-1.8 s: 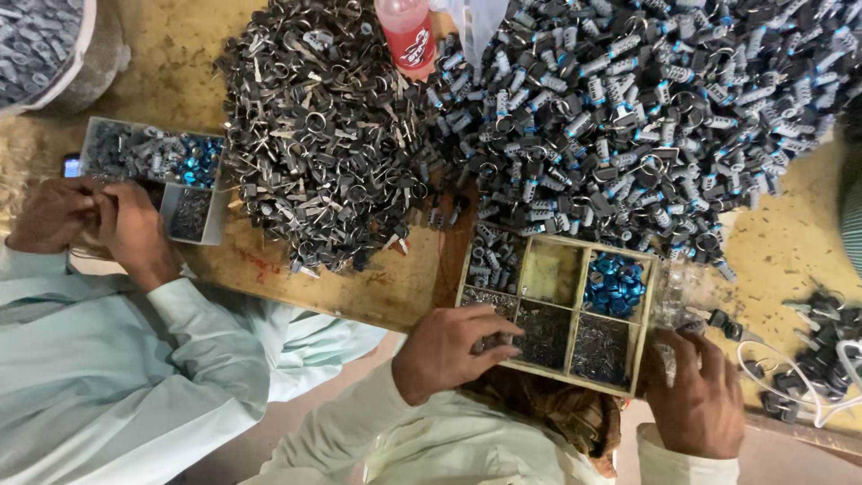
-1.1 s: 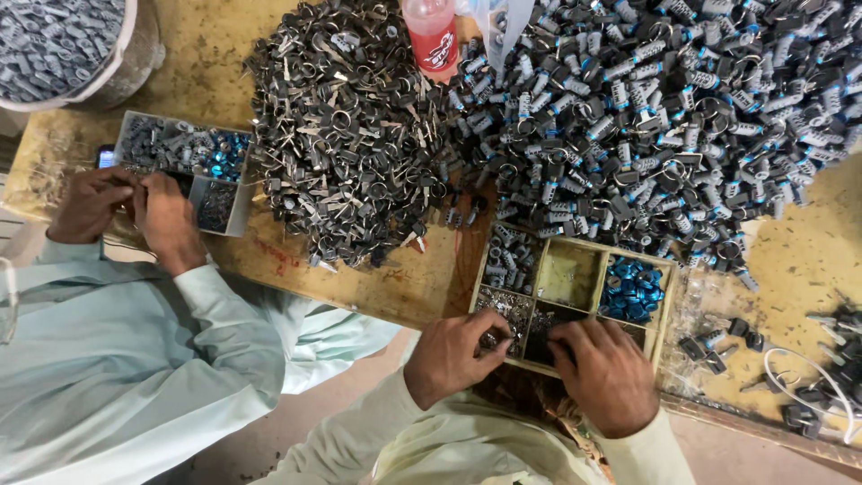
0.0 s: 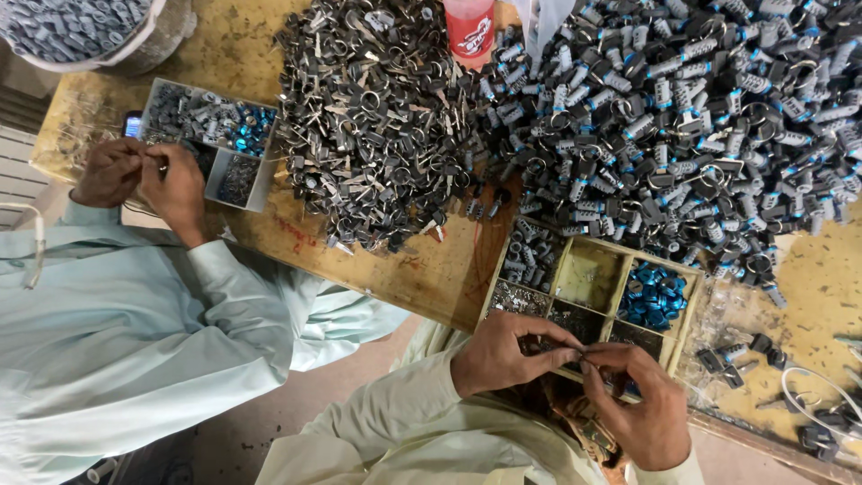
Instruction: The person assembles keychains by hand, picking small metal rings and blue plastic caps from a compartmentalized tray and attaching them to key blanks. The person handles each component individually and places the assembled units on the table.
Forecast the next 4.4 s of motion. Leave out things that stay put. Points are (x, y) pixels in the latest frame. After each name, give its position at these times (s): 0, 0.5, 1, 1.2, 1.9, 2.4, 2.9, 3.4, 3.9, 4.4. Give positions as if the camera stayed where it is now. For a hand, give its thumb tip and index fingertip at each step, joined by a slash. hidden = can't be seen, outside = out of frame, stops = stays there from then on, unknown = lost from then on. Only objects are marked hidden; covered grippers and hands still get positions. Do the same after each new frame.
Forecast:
grey lock cylinder: hidden hidden hidden hidden hidden hidden hidden hidden (562, 289) (590, 385)
left hand: (569, 361)/(576, 347) (574, 357)/(580, 351) (574, 365)/(578, 354) (577, 363)/(577, 347) (585, 371)/(597, 367) (584, 356)/(601, 367) (575, 348)/(588, 346) (529, 343)/(536, 335) (526, 317)/(526, 309) (569, 377)/(568, 367)
right hand: (590, 371)/(596, 358) (603, 376)/(606, 362) (594, 373)/(598, 363) (598, 366)/(610, 359) (622, 381)/(635, 375) (601, 374)/(618, 373) (589, 358)/(605, 358) (550, 351)/(548, 329) (576, 308)/(582, 296) (586, 394)/(602, 381)

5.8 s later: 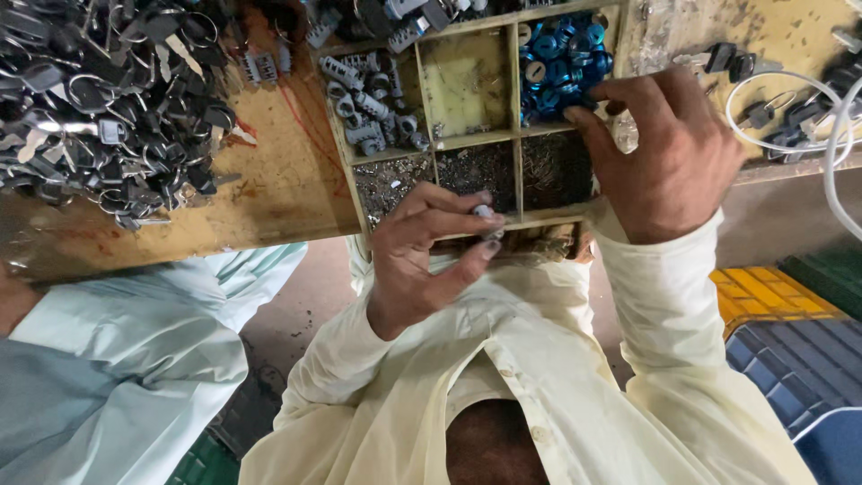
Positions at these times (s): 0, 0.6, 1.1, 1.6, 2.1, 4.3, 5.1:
black keys on ring with lock cylinder: (669, 96) (669, 96) (669, 96) (678, 91) (579, 230) (491, 237) (510, 181)
grey lock cylinder: (488, 224) (517, 215) (510, 260) (535, 253) (510, 236) (474, 237) (495, 182)
blue cap: hidden (527, 209) (516, 266) (543, 258) (516, 238) (481, 237) (498, 181)
left hand: (488, 249)/(488, 224) (503, 239)/(509, 201) (503, 283)/(511, 270) (530, 276)/(540, 243) (508, 251)/(519, 230) (471, 246)/(479, 220) (496, 198)/(502, 175)
right hand: (575, 124)/(602, 115) (543, 216)/(558, 204) (529, 264)/(529, 257) (699, 117)/(724, 72) (577, 235)/(593, 235) unknown

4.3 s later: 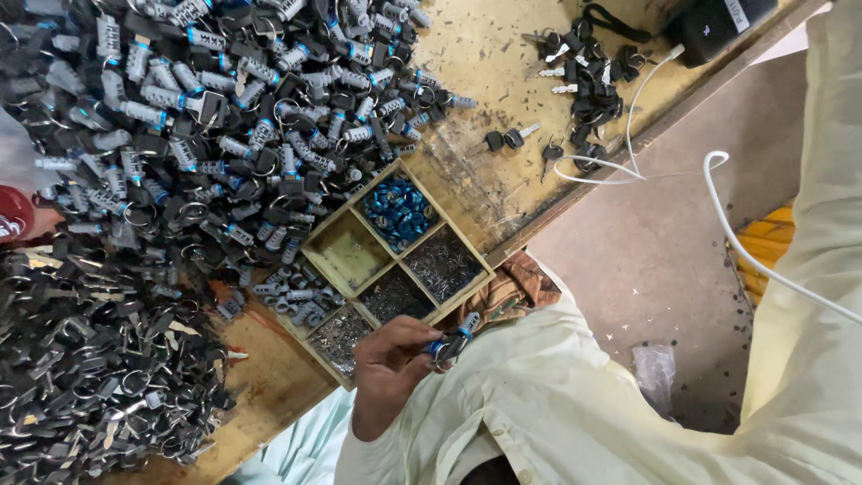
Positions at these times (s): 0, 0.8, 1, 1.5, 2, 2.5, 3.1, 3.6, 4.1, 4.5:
black keys on ring with lock cylinder: (455, 341) (445, 297) (454, 302) (437, 238) hidden hidden hidden hidden hidden hidden
grey lock cylinder: (431, 350) (423, 307) (428, 308) hidden hidden hidden hidden hidden hidden hidden
blue cap: (436, 348) (424, 306) (431, 307) hidden hidden hidden hidden hidden hidden hidden
left hand: (429, 358)/(432, 336) (426, 319)/(429, 299) (432, 319)/(433, 302) (424, 352)/(406, 316) (378, 353)/(368, 346) (389, 358)/(379, 345) (396, 381)/(392, 374) (405, 351)/(399, 343) (406, 346)/(400, 337) (426, 329)/(429, 314)

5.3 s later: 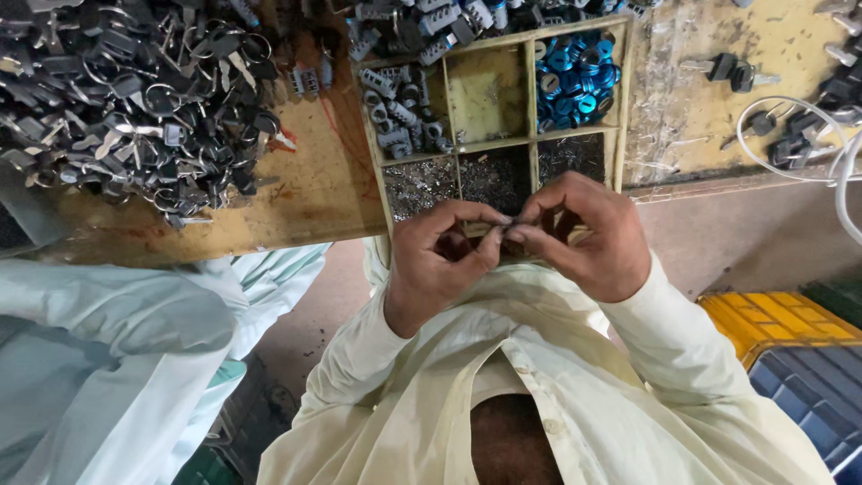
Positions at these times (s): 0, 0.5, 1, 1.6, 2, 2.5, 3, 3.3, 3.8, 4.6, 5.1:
grey lock cylinder: hidden hidden hidden hidden hidden (419, 135) (500, 222) (513, 232) (497, 228) (480, 217) (520, 233)
left hand: (495, 238)/(495, 220) (499, 236)/(500, 222) (509, 213)/(526, 216) (488, 224)/(505, 212) (418, 260)/(419, 245) (388, 224)/(387, 210) (472, 253)/(474, 237) (483, 247)/(480, 237) (486, 243)/(469, 232) (481, 236)/(482, 211) (509, 251)/(523, 217)
right hand: (523, 232)/(536, 216) (577, 204)/(584, 190) (535, 220)/(554, 211) (509, 221)/(521, 218) (451, 252)/(428, 245) (410, 157)/(407, 137) (513, 234)/(501, 213) (518, 233)/(528, 213) (514, 228)/(503, 216) (550, 137)/(547, 132) (543, 225)/(537, 210)

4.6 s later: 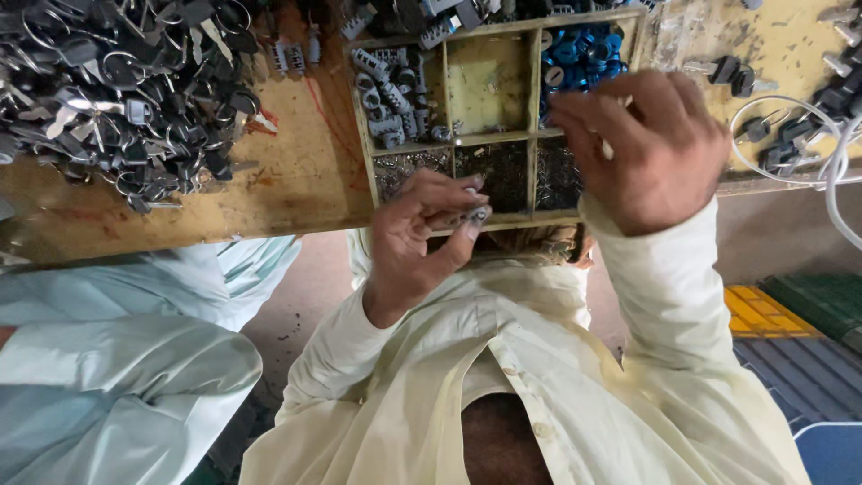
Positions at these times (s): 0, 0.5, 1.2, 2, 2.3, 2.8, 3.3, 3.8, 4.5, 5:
pair of black keys on ring: (734, 74) (734, 74) (734, 74) (516, 236) (600, 201) (659, 120) stops
grey lock cylinder: (475, 209) (517, 225) (517, 253) (483, 243) (571, 200) (633, 106) stops
blue cap: hidden (526, 221) (526, 256) hidden hidden (641, 117) stops
left hand: (477, 229)/(479, 202) (507, 245)/(522, 210) (519, 267)/(527, 237) (498, 247)/(494, 218) (473, 261)/(471, 217) (419, 222)/(408, 209) (420, 224)/(412, 206) (415, 232)/(413, 218) (414, 226)/(410, 207) (434, 230)/(429, 212)
right hand: (553, 126)/(551, 121) (541, 218)/(536, 203) (636, 154)/(637, 127) (542, 235)/(530, 225) (620, 213)/(615, 197) (520, 182)/(519, 168) (470, 206)/(467, 189) (484, 207)/(489, 189) (487, 218)/(482, 198) (490, 205)/(491, 186)

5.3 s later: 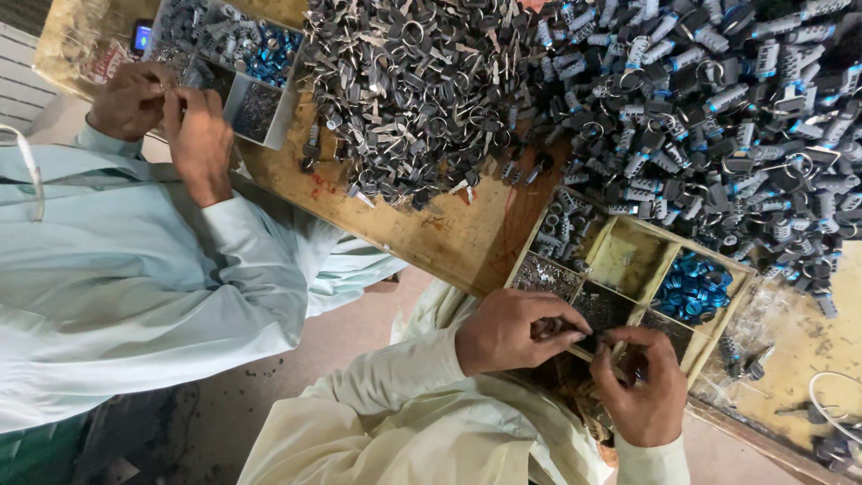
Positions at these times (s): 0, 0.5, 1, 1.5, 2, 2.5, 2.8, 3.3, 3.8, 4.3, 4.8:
left hand: (576, 344)/(580, 329) (588, 346)/(595, 330) (600, 352)/(604, 338) (593, 346)/(599, 332) (592, 347)/(601, 335) (581, 351)/(593, 338) (584, 359)/(593, 341) (588, 358)/(596, 342) (641, 383)/(649, 362) (640, 359)/(655, 364) (626, 345)/(639, 357)
right hand: (601, 351)/(615, 337) (615, 350)/(621, 339) (612, 355)/(625, 347) (605, 354)/(620, 350) (619, 357)/(620, 352) (605, 359)/(610, 353) (607, 361)/(621, 353) (637, 349)/(646, 339) (648, 376)/(667, 351) (659, 369)/(659, 365) (645, 360)/(664, 360)

